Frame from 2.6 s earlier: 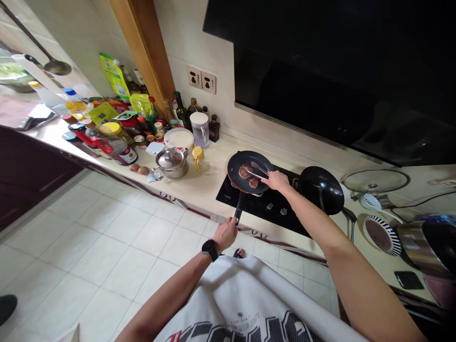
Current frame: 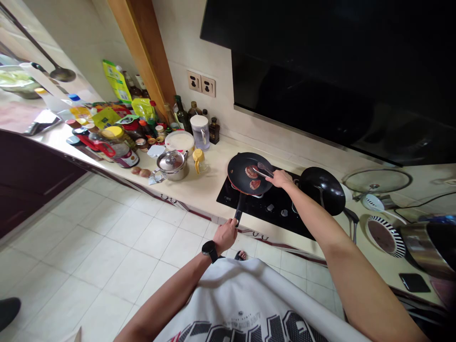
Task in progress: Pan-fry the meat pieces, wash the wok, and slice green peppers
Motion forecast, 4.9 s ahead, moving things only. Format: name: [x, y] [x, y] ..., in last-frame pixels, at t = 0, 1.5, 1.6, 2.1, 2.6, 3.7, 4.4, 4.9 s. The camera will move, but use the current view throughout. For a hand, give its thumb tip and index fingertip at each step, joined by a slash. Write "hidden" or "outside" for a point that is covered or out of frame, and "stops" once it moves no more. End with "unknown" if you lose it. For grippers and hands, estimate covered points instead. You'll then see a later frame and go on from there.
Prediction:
metal tongs: [264, 172] [265, 173] [265, 172] [268, 173] [273, 190] [278, 214] [281, 215] [277, 211]
left hand: [235, 230]/[237, 225] [235, 230]/[237, 224] [235, 230]/[238, 224] [235, 230]/[237, 225] [245, 212]/[246, 214] [253, 209]/[253, 212] [234, 233]/[236, 228] [234, 232]/[237, 224]
right hand: [265, 178]/[273, 178] [266, 179]/[273, 180] [267, 179]/[273, 180] [270, 180]/[275, 180] [276, 199]/[275, 205] [280, 224]/[276, 230] [283, 224]/[279, 230] [280, 220]/[276, 227]

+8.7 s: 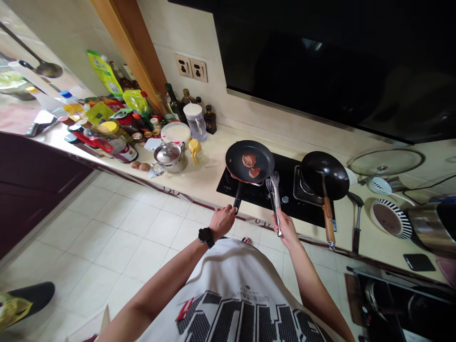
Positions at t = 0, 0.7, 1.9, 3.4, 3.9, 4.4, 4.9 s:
metal tongs: [274, 200] [274, 201] [275, 200] [258, 172] [241, 166] [256, 166] [266, 164]
left hand: [234, 215]/[236, 213] [234, 215]/[235, 213] [240, 202]/[241, 206] [232, 221]/[237, 213] stops
right hand: [278, 209]/[274, 215] [277, 209]/[274, 216] [277, 209]/[274, 216] [261, 184]/[266, 179] [244, 172]/[250, 167] [261, 175]/[268, 169] [270, 171]/[278, 168]

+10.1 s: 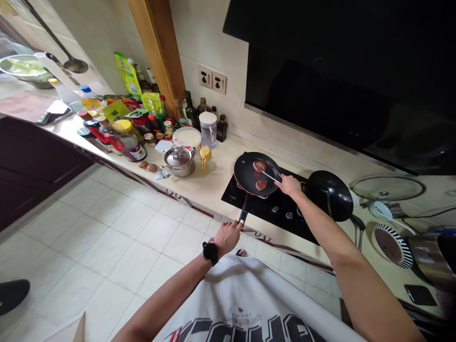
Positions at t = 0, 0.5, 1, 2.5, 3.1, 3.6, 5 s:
black frying pan with red rim: [257, 175] [257, 174] [257, 174] [267, 178] [262, 175] [254, 172] [256, 172]
metal tongs: [273, 174] [284, 174] [286, 197] [310, 241] [296, 225] [272, 174] [257, 180]
larger meat piece: [259, 165] [260, 166] [260, 166] [260, 166] [260, 166] [260, 166] [244, 177]
right hand: [274, 182]/[281, 180] [287, 183]/[287, 183] [290, 204]/[285, 210] [316, 253]/[303, 250] [300, 238]/[294, 237] [270, 178]/[273, 183] [261, 187]/[268, 185]

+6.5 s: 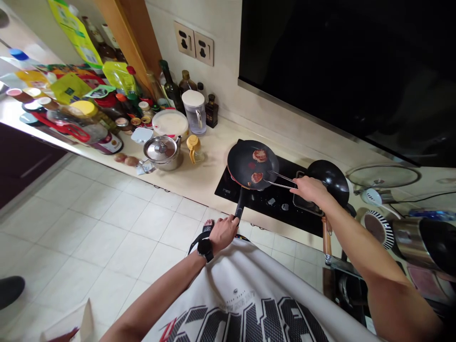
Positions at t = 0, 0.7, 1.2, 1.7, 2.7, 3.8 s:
metal tongs: [282, 181] [267, 173] [256, 170] [252, 170] [267, 182] [271, 183]
smaller meat piece: [256, 177] [250, 168] [243, 162] [242, 162] [253, 172] [255, 176]
right hand: [290, 190]/[295, 186] [282, 180]/[281, 172] [267, 180]/[269, 172] [267, 179]/[264, 171] [281, 193]/[284, 190] [281, 194]/[284, 193]

